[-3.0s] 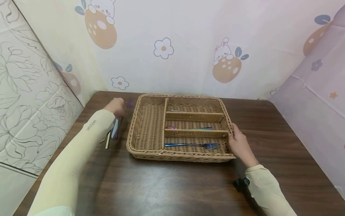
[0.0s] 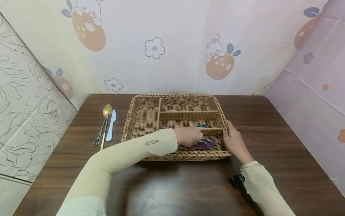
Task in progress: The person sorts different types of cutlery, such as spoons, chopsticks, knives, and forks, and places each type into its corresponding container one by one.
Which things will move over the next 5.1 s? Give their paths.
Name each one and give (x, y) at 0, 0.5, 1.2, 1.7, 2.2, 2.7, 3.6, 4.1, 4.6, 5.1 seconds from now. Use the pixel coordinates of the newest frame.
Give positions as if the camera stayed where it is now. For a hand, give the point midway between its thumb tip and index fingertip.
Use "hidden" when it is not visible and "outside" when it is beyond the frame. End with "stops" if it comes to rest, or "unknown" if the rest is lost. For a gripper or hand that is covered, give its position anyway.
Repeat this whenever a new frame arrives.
gold spoon with ornate handle: (103, 124) (103, 124) (103, 124) (103, 124) (103, 124) (103, 124) (99, 126) (96, 126) stops
left hand: (198, 141) (200, 146) (192, 138) (143, 118) (116, 122) (101, 122) (105, 126) (102, 125) stops

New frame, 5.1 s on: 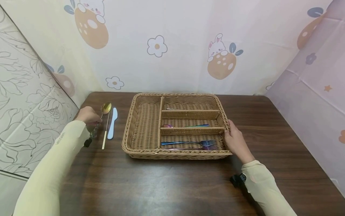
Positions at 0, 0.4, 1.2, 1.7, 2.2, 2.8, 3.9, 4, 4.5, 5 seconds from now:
gold spoon with ornate handle: (100, 121) (99, 115) (119, 108) (143, 104) (166, 106) (185, 114) (187, 123) stops
left hand: (103, 123) (102, 118) (124, 109) (147, 106) (170, 108) (189, 115) (191, 120) (191, 121) (193, 119) (196, 120)

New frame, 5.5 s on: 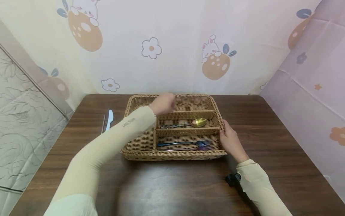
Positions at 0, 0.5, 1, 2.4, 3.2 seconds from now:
cream-handled metal chopstick: (103, 125) (103, 125) (103, 125) (97, 120) (121, 100)
left hand: (176, 109) (133, 108) (109, 119) (104, 118) (130, 98)

